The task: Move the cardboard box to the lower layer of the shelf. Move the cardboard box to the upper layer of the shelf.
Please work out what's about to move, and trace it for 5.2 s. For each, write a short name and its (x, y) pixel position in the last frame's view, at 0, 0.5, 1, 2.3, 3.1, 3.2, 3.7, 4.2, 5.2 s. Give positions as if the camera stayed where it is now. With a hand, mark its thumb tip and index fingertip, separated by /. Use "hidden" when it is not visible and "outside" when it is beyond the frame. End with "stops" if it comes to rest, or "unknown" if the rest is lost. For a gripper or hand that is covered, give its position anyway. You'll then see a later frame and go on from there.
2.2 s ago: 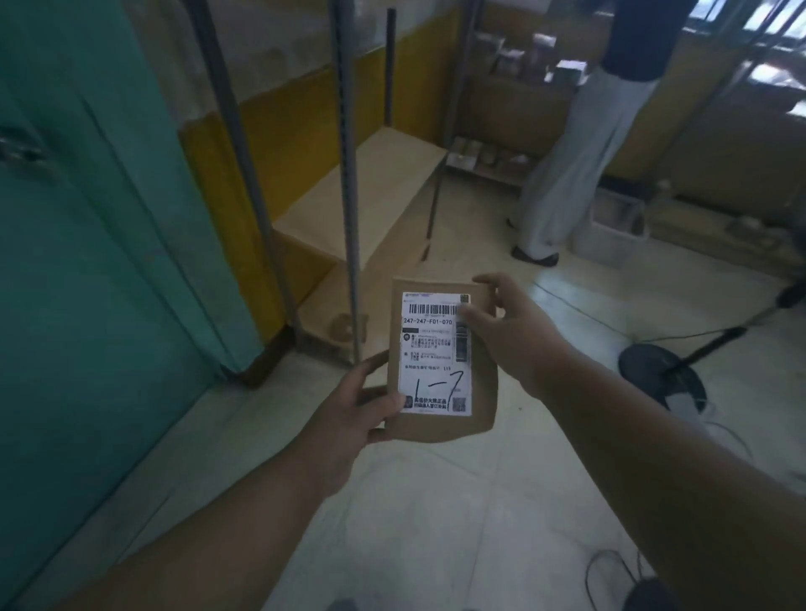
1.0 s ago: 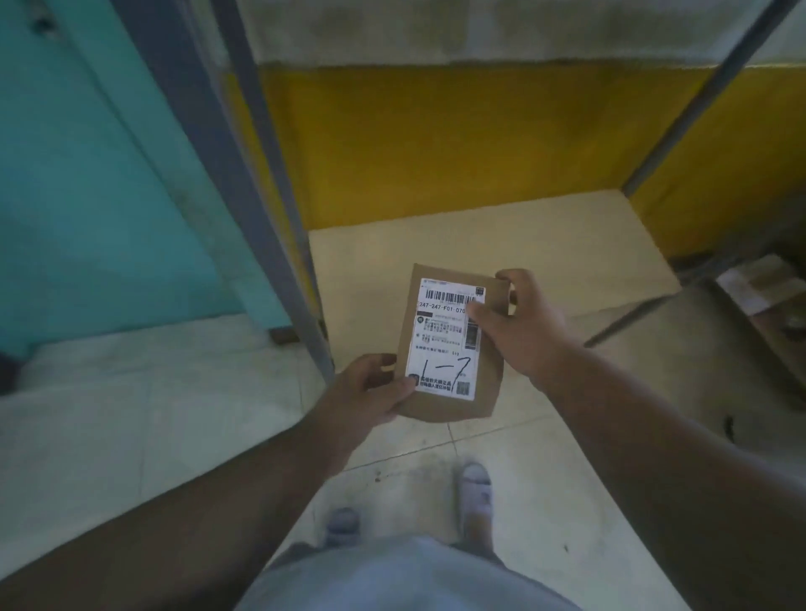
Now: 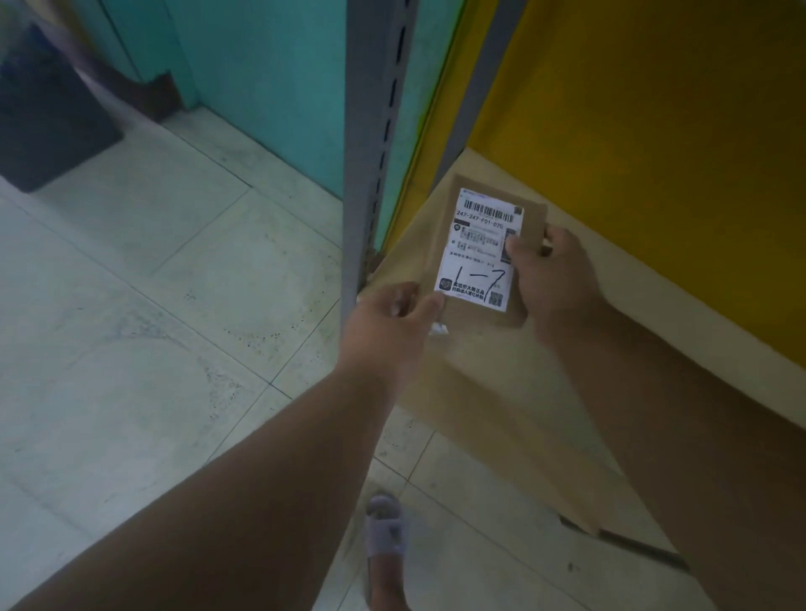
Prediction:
brown cardboard box labeled 1-7: (485, 254) (492, 237) (482, 225) stops
left hand: (441, 288)/(429, 285) (454, 297)/(419, 282) (194, 549)/(172, 498) outside outside outside outside outside unknown
right hand: (509, 235)/(521, 231) (532, 242)/(552, 226) (193, 522)/(282, 331) unknown

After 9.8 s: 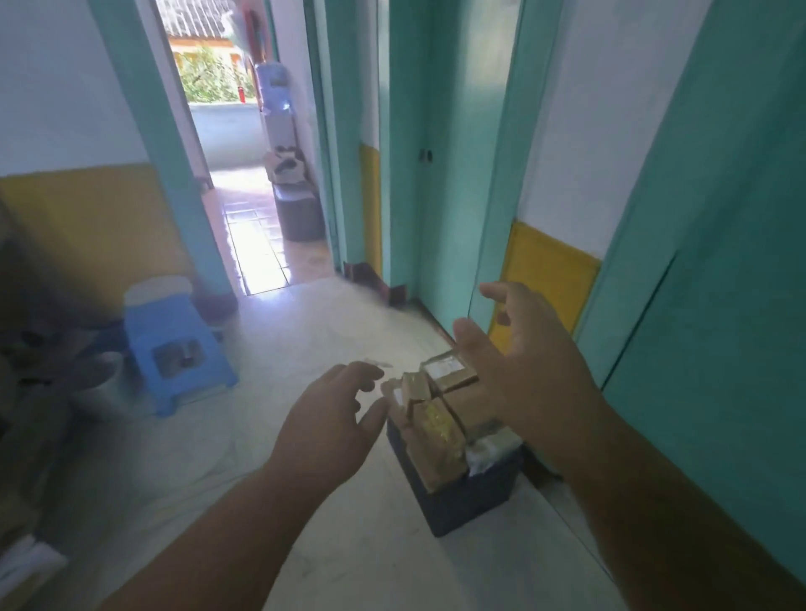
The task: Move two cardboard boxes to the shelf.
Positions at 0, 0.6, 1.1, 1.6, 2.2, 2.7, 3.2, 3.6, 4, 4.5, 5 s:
small cardboard box with red-marked 1-6 label: (416, 388) (416, 388) (416, 388) (416, 388) (415, 384) (396, 375) (390, 367) (388, 365) (384, 334) (399, 303) (467, 362)
flat printed cardboard box with small barcode label: hidden hidden hidden (404, 362) (404, 362) (404, 362) (408, 389) (406, 389) (399, 354) (420, 296) (515, 380)
left hand: (388, 400)/(385, 373) (419, 305)/(423, 298) (408, 324)/(413, 324) (406, 385)/(403, 390) (409, 381)/(409, 386) (396, 375)/(392, 378) (388, 362)/(390, 366) (388, 359)/(388, 365) (382, 328)/(385, 332) (399, 295)/(402, 301) (465, 349)/(469, 361)
right hand: (456, 314)/(475, 276) (455, 253)/(473, 245) (434, 293)/(453, 296) (431, 382)/(440, 387) (428, 393)/(433, 390) (407, 395)/(402, 385) (404, 401)/(406, 403) (401, 406)/(402, 416) (397, 369)/(402, 374) (431, 320)/(429, 320) (481, 433)/(535, 458)

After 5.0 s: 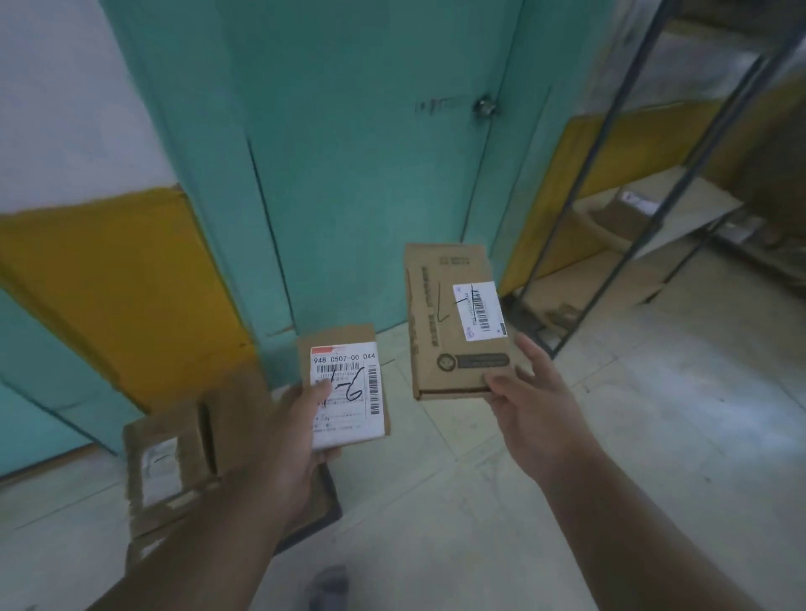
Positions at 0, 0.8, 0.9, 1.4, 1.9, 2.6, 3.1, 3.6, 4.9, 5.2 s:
small cardboard box with red-marked 1-6 label: (343, 388) (683, 278) (735, 278) (778, 251) outside (763, 208) (728, 209) (704, 229) outside outside
flat printed cardboard box with small barcode label: (458, 320) outside outside outside outside outside (745, 168) (677, 194) hidden outside
left hand: (329, 384)/(339, 386) (679, 258)/(663, 267) (726, 258)/(712, 272) (777, 240)/(755, 239) outside/(801, 225) (766, 201)/(752, 211) (742, 197)/(713, 213) (713, 220)/(695, 234) outside outside
right hand: (488, 381)/(506, 338) outside outside outside outside outside (741, 178)/(736, 176) (676, 206)/(670, 202) outside outside

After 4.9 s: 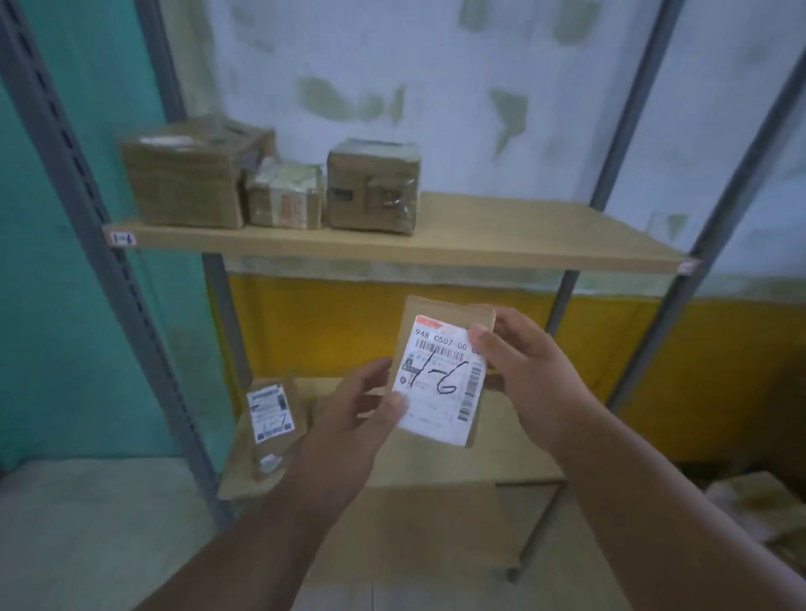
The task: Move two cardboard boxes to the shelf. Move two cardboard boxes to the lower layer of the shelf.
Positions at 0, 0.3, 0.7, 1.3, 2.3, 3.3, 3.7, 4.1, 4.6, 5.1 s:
small cardboard box with red-marked 1-6 label: (441, 372) (529, 268) (514, 177) (468, 197) hidden hidden hidden hidden hidden hidden
left hand: (411, 390)/(399, 361) (497, 324)/(482, 269) (493, 204)/(476, 183) (451, 179)/(444, 165) outside unknown
right hand: (472, 330)/(464, 324) (564, 217)/(549, 234) (540, 130)/(527, 154) (499, 152)/(497, 163) unknown

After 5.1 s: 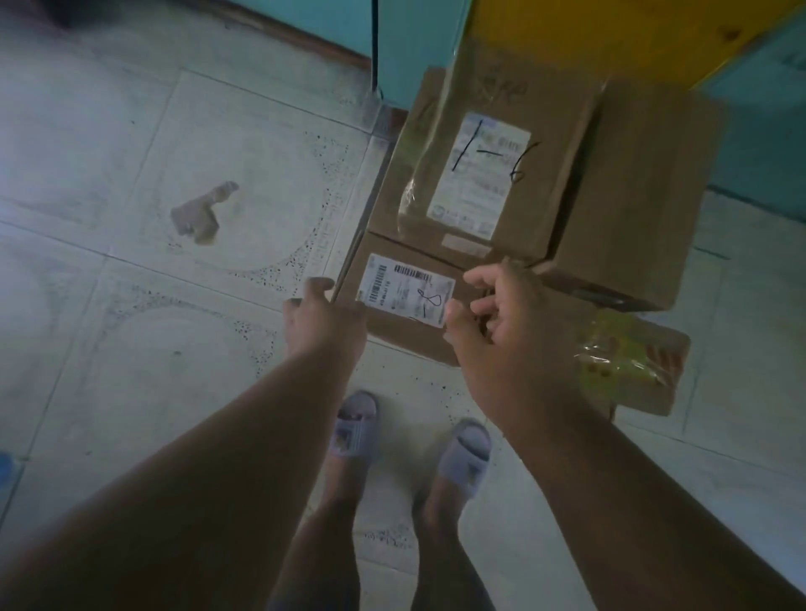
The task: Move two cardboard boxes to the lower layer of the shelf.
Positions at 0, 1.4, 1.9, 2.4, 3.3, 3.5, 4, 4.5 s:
flat cardboard box labeled 1-8: (405, 297) (442, 372) hidden hidden hidden hidden hidden hidden
cardboard box with yellow and red tape: (617, 359) (562, 329) hidden hidden hidden hidden hidden hidden
left hand: (354, 302)/(331, 280) (412, 329)/(412, 336) unknown
right hand: (451, 299)/(463, 277) (547, 390)/(597, 285) unknown

